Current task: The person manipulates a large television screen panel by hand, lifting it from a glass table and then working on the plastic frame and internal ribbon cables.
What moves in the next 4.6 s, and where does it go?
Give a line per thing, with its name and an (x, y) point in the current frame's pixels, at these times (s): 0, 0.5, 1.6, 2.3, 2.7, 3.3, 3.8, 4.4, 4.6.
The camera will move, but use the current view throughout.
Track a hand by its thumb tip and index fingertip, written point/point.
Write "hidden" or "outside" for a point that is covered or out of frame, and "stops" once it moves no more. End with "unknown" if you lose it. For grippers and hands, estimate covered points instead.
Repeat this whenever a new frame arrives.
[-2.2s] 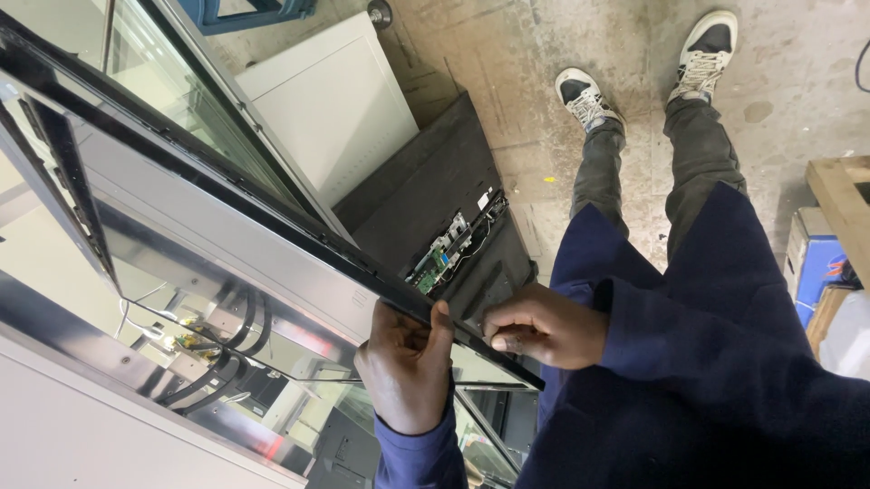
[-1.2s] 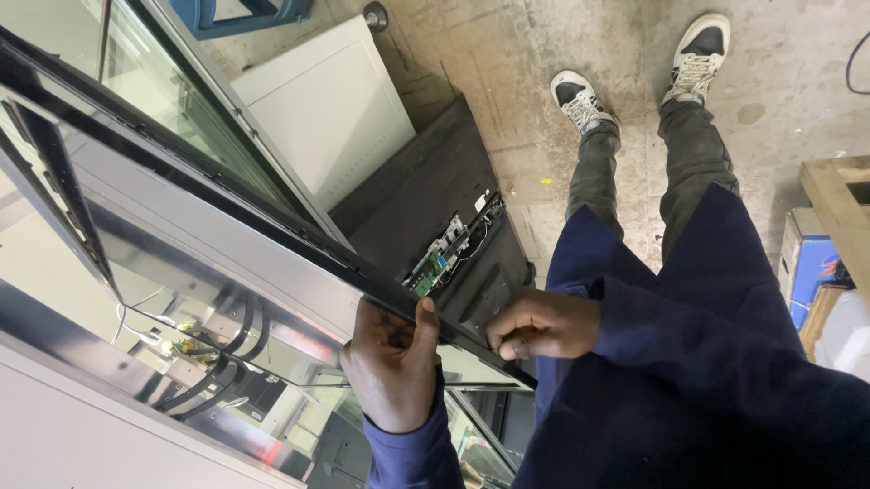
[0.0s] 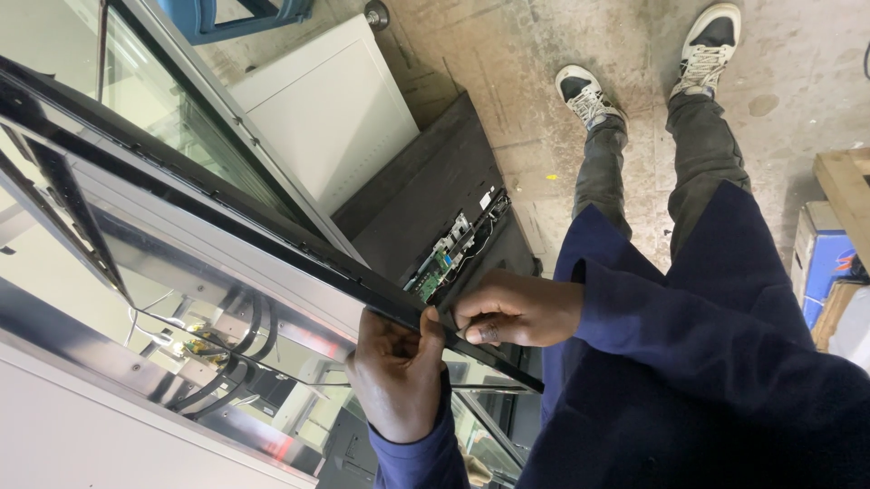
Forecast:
large black television screen panel: (258, 291) (256, 295) (213, 305) (311, 229) (306, 269) (279, 275) (199, 245) outside outside
left hand: (432, 311)/(414, 326) (426, 307)/(411, 318) (423, 299)/(393, 320) (415, 367)/(422, 360) (429, 318)/(405, 321) (422, 300)/(430, 296) (422, 294)/(452, 270) outside outside
right hand: (464, 340)/(489, 341) (481, 350)/(505, 352) (502, 407)/(489, 332) unknown

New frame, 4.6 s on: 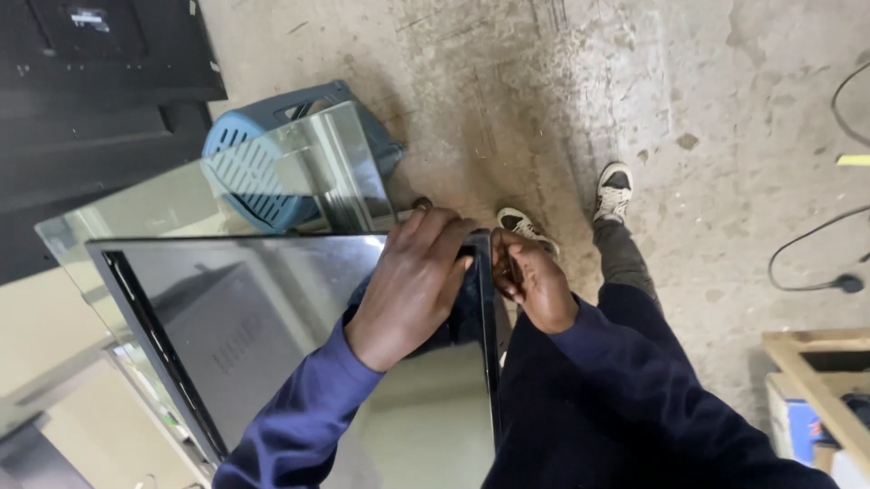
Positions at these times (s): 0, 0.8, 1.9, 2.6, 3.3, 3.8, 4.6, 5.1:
large black television screen panel: (326, 387) (405, 327) (408, 336) (410, 340) (414, 338) (386, 362) (333, 346) (344, 336)
left hand: (467, 253)/(475, 227) (470, 255)/(482, 228) (468, 251)/(487, 234) (470, 251)/(488, 236) (466, 253)/(483, 241) (450, 260)/(469, 241) (426, 295)/(403, 313) (443, 295)/(418, 315)
right hand: (507, 244)/(485, 260) (497, 252)/(497, 260) (496, 290)/(497, 302) (497, 300)/(501, 314) (504, 317)/(511, 332) (482, 368)/(491, 365) (467, 304)/(438, 331) (450, 323)/(448, 332)

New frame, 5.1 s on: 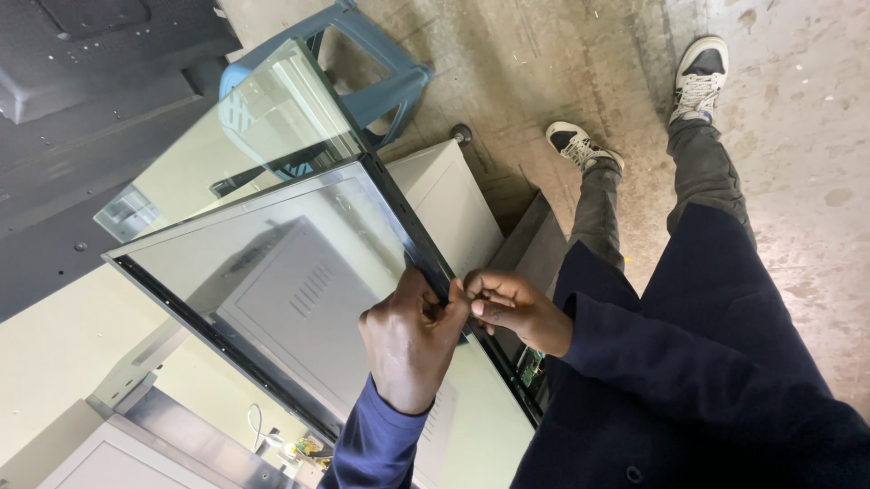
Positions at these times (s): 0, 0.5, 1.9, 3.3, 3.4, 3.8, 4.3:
left hand: (456, 280)/(428, 308) (456, 282)/(427, 310) (452, 285)/(425, 305) (464, 302)/(437, 324) stops
right hand: (471, 308)/(472, 315) (470, 311)/(479, 311) (482, 329)/(490, 334) (486, 336)/(494, 345) (486, 335)/(489, 344) (484, 327)/(488, 335) (482, 326)/(490, 337)

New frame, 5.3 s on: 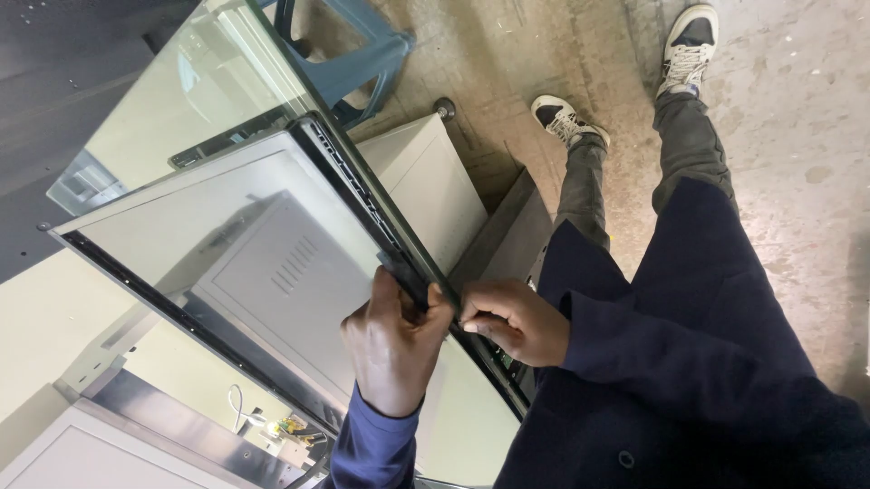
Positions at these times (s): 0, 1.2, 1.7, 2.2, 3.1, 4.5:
large black television screen panel: (313, 319) (337, 329) (348, 340) (347, 337) (353, 341) (360, 338)
left hand: (430, 289)/(404, 302) (475, 330)/(460, 367) (470, 336)/(460, 372) (477, 345)/(468, 382) (483, 339)/(474, 374) (521, 383)/(499, 395)
right hand: (464, 318)/(478, 331) (487, 349)/(481, 344) (490, 355)/(487, 354) (497, 372)/(497, 374) (509, 375)/(509, 375) (530, 406)/(539, 410)

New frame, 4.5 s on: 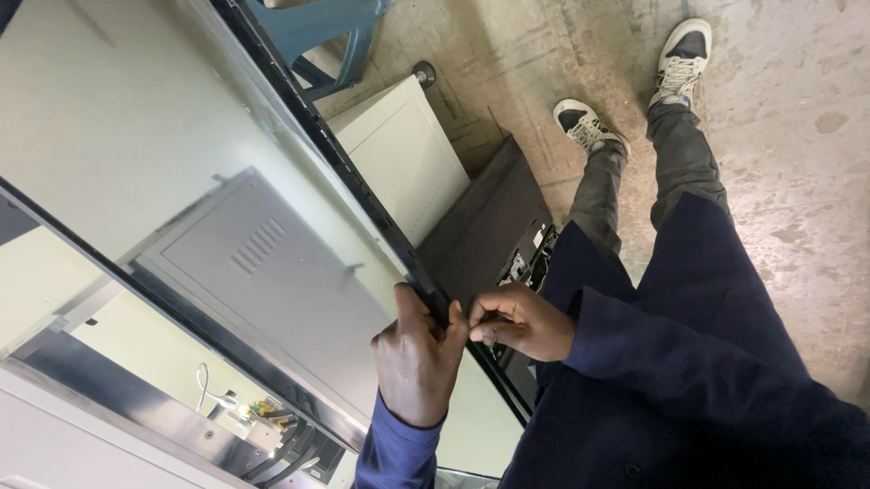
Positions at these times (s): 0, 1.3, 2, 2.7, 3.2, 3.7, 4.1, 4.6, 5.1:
large black television screen panel: (252, 244) (264, 268) (284, 290) (304, 294) (307, 297) (304, 315) (297, 311) stops
left hand: (456, 307)/(426, 319) (436, 297)/(416, 308) (466, 319)/(442, 328) (463, 324)/(442, 333) (461, 328)/(442, 345) (430, 304)/(408, 318) (485, 331)/(440, 345) (470, 345)/(441, 354) (469, 347)/(440, 351)
right hand: (467, 334)/(480, 341) (478, 345)/(482, 349) (484, 342)/(481, 343) (491, 360)/(493, 362) (508, 371)/(506, 370) (487, 411)/(490, 384) (497, 369)/(483, 361) (493, 367)/(489, 370) (489, 371)/(484, 370)

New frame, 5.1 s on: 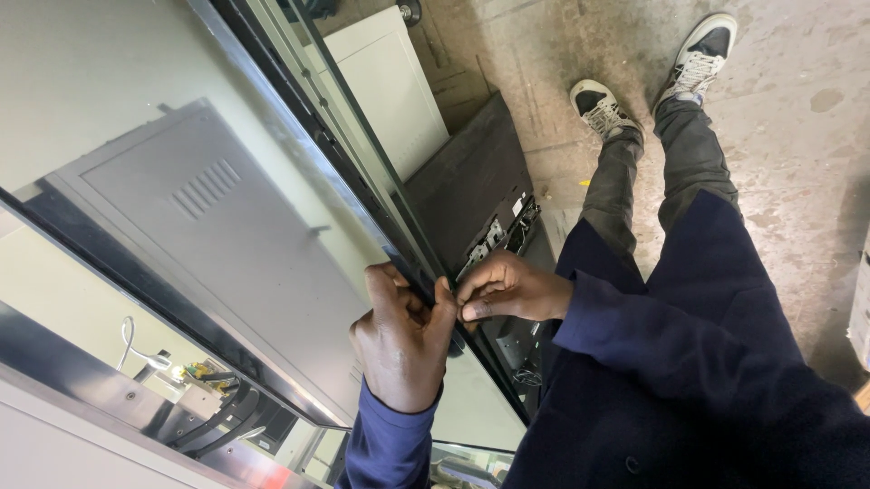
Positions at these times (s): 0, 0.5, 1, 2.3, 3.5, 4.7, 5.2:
large black television screen panel: (220, 217) (219, 220) (232, 230) (312, 306) (325, 305) (321, 305) (334, 310)
left hand: (443, 284)/(406, 284) (439, 290)/(404, 284) (433, 285)/(408, 278) (490, 361)/(472, 366) (487, 362)/(473, 370) (539, 402)/(497, 405) (527, 407)/(505, 420)
right hand: (465, 318)/(457, 318) (460, 321)/(465, 326) (486, 364)/(481, 358) (510, 387)/(505, 386) (517, 398)/(522, 404) (537, 420)/(537, 418) (541, 434)/(545, 432)

